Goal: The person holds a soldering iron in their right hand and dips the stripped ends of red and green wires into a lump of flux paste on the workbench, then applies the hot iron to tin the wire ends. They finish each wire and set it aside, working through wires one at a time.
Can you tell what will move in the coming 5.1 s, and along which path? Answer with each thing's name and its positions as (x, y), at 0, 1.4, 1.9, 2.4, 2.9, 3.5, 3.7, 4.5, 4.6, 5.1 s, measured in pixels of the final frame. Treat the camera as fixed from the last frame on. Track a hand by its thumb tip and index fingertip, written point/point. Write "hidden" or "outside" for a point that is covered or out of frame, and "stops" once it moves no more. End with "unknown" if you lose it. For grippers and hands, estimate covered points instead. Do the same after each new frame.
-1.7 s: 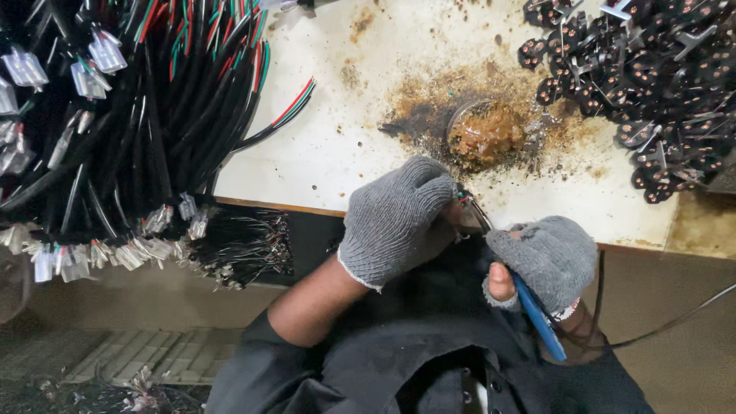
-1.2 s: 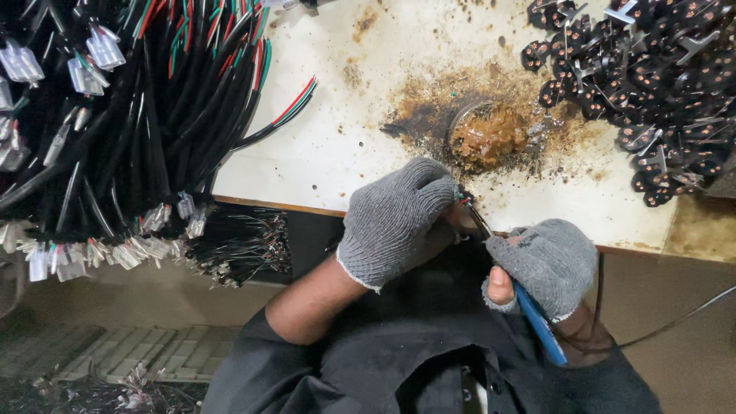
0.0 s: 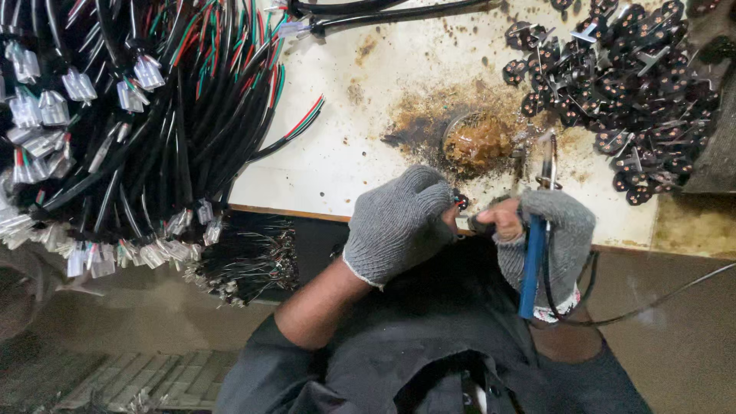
blue-handled soldering iron: (538, 230) (529, 242) (638, 216) (667, 181) (546, 220) (544, 229) (545, 236) (564, 215) (565, 217) (521, 213)
black cable with coloured wires and contact disc: (454, 210) (402, 211) hidden hidden hidden hidden hidden hidden hidden hidden
black contact disc with metal bracket: hidden hidden hidden (615, 142) (476, 213) (473, 228) (472, 234) (472, 204) stops
left hand: (456, 209)/(444, 204) (391, 225)/(388, 217) (485, 260)/(474, 244) (459, 215)/(446, 207) (461, 225)/(468, 206) (455, 241)/(469, 223) (454, 248)/(454, 224) (453, 231)/(468, 211) (453, 235)/(468, 212) (246, 133)/(241, 132)
right hand: (499, 215)/(518, 214) (487, 200)/(491, 185) (590, 177)/(614, 180) (614, 139)/(688, 130) (493, 217)/(512, 198) (482, 232)/(541, 204) (482, 240)/(534, 215) (509, 203)/(561, 191) (504, 202)/(560, 191) (461, 210)/(497, 199)

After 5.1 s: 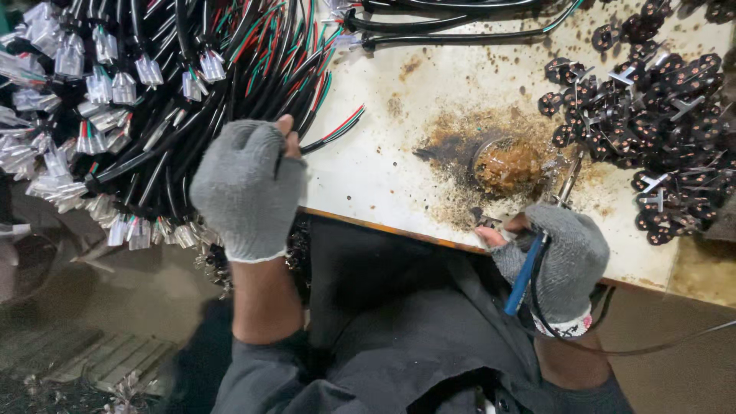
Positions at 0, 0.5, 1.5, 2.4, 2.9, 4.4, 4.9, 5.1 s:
blue-handled soldering iron: (541, 241) (535, 247) (567, 283) (567, 281) (566, 294) (569, 269) (570, 271) (565, 274)
black cable with red and green wires: hidden (235, 136) (453, 279) (473, 267) (475, 261) (468, 247) (470, 249) (471, 253)
left hand: (288, 134)/(284, 132) (252, 152)/(220, 126) (425, 314)/(437, 278) (468, 269)/(461, 274) (479, 273)/(462, 263) (484, 254)/(475, 246) (485, 259)/(473, 248) (473, 265)/(469, 253)
right hand: (480, 232)/(517, 225) (478, 235)/(510, 225) (504, 267)/(549, 252) (489, 267)/(535, 247) (497, 267)/(530, 267) (493, 256)/(567, 244) (500, 258)/(568, 245) (496, 258)/(515, 249)

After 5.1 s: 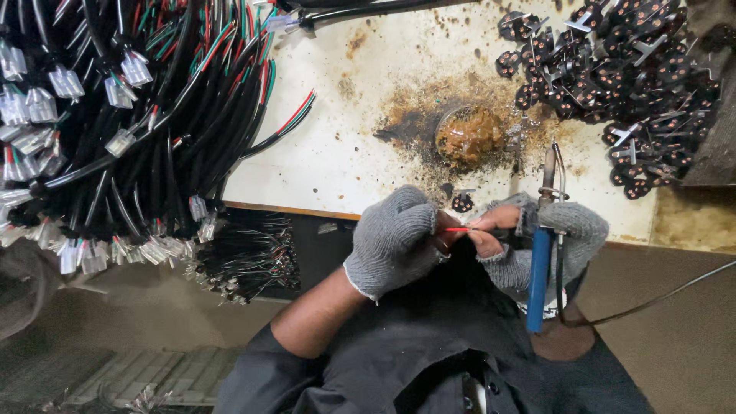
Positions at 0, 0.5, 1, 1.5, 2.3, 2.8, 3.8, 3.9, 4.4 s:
blue-handled soldering iron: (542, 239) (536, 223) (510, 227) (505, 233) (530, 284) (525, 288) (527, 290) (528, 290) (515, 297)
black cable with red and green wires: (446, 230) (404, 145) (405, 150) (406, 166) (448, 212) (453, 213) stops
left hand: (450, 242)/(443, 230) (425, 151)/(401, 148) (431, 154)/(409, 151) (428, 173)/(412, 165) (442, 225)/(438, 211) (451, 224)/(438, 214) stops
right hand: (472, 232)/(490, 220) (477, 204)/(525, 194) (462, 210)/(484, 201) (457, 211)/(470, 202) (501, 274)/(509, 253) (497, 282)/(503, 259) (493, 269)/(496, 251) (498, 270)/(497, 249) (484, 276)/(482, 262)

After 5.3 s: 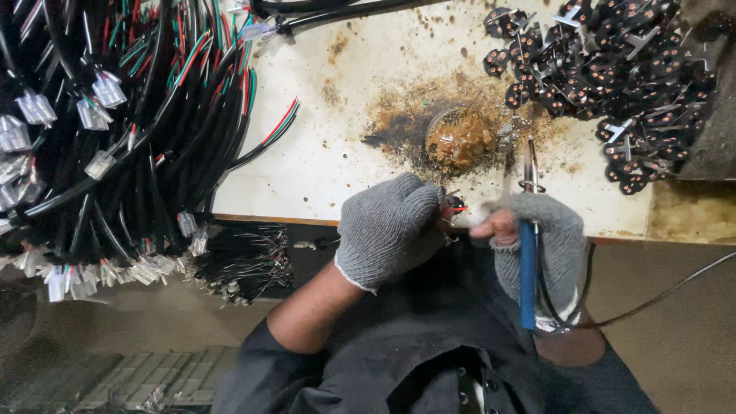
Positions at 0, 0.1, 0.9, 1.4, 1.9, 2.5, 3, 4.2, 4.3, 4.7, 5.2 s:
blue-handled soldering iron: (528, 236) (536, 231) (524, 252) (524, 242) (527, 264) (558, 224) (552, 222) (533, 246) (536, 248) (495, 247) (498, 231)
black cable with red and green wires: (449, 212) (447, 212) (444, 228) (437, 233) (434, 243) (393, 157) (402, 161) (419, 257) (430, 255) (436, 249) (430, 210)
black contact disc with metal bracket: (454, 202) (455, 202) (457, 214) (447, 197) (435, 197) (402, 110) (404, 114) (452, 227) (469, 232) (462, 236) (445, 195)
left hand: (446, 219)/(434, 212) (446, 224)/(435, 212) (442, 240)/(444, 222) (435, 251)/(428, 238) (440, 252)/(428, 244) (421, 157)/(406, 156) (425, 162)/(409, 159) (438, 277)/(427, 272) (449, 279)/(441, 274) (447, 281)/(430, 266) (436, 221)/(425, 211)
right hand: (506, 234)/(494, 210) (476, 226)/(482, 207) (461, 232)/(466, 226) (463, 232)/(466, 228) (471, 234)/(487, 233) (494, 207)/(559, 207) (488, 206)/(553, 201) (461, 241)/(479, 205) (465, 239)/(480, 213) (465, 237)/(473, 237) (452, 214)/(470, 208)

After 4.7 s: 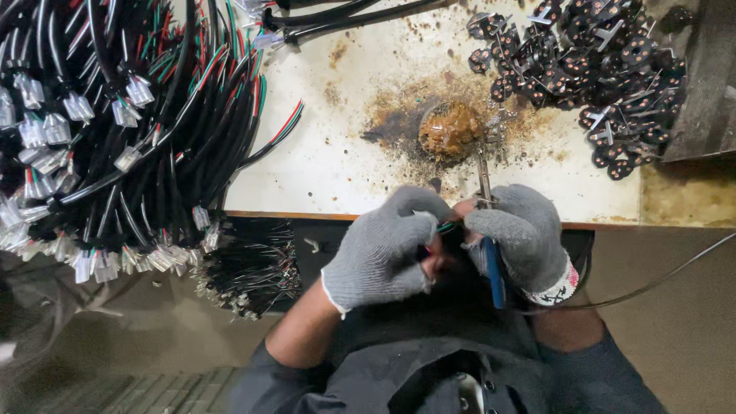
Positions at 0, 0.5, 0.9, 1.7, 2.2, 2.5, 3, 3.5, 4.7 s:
blue-handled soldering iron: (490, 236) (492, 221) (489, 216) (501, 227) (512, 271) (505, 275) (504, 274) (516, 275) (567, 255)
black cable with red and green wires: (432, 239) (427, 205) (431, 208) (434, 205) (439, 206) stops
black contact disc with metal bracket: (457, 225) (441, 189) (440, 193) (439, 191) (440, 191) (440, 192) (444, 195) stops
left hand: (444, 268)/(427, 254) (433, 216)/(422, 205) (436, 212)/(426, 203) (440, 200)/(425, 202) (436, 210)/(426, 205) (441, 222)/(434, 203) (440, 226)/(434, 199) (444, 223)/(435, 200) (443, 209)/(433, 199)
right hand: (461, 228)/(469, 228) (448, 207)/(464, 200) (448, 213)/(451, 185) (449, 222)/(452, 183) (480, 252)/(480, 235) (477, 260)/(473, 242) (474, 260)/(472, 244) (479, 257)/(484, 242) (531, 227)/(508, 219)

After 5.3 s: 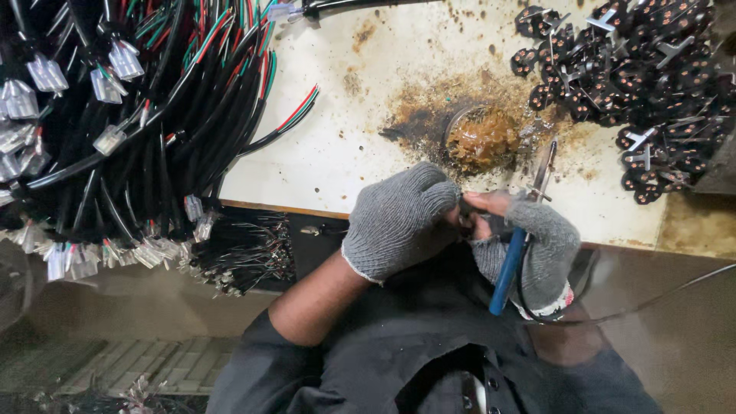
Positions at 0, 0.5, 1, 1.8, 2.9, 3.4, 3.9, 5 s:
blue-handled soldering iron: (521, 233) (517, 238) (511, 231) (585, 226) (649, 177) (532, 234) (542, 244) (553, 225)
black cable with red and green wires: (457, 213) (457, 211) (455, 209) outside hidden hidden hidden hidden
black contact disc with metal bracket: (465, 206) (462, 200) (458, 192) hidden hidden hidden hidden hidden
black contact disc with metal bracket: hidden hidden hidden hidden (638, 148) (458, 213) (463, 227) (465, 192)
left hand: (457, 225)/(444, 209) (453, 209)/(444, 202) (452, 210)/(443, 203) (482, 31)/outside (459, 239)/(448, 230) (462, 235)/(469, 202) (454, 234)/(450, 217) (453, 231)/(474, 194)
right hand: (479, 216)/(477, 196) (478, 211)/(475, 195) (469, 207)/(473, 191) (529, 194)/(598, 196) (608, 152)/(641, 154) (469, 220)/(509, 212) (479, 236)/(508, 225) (492, 201)/(522, 202)

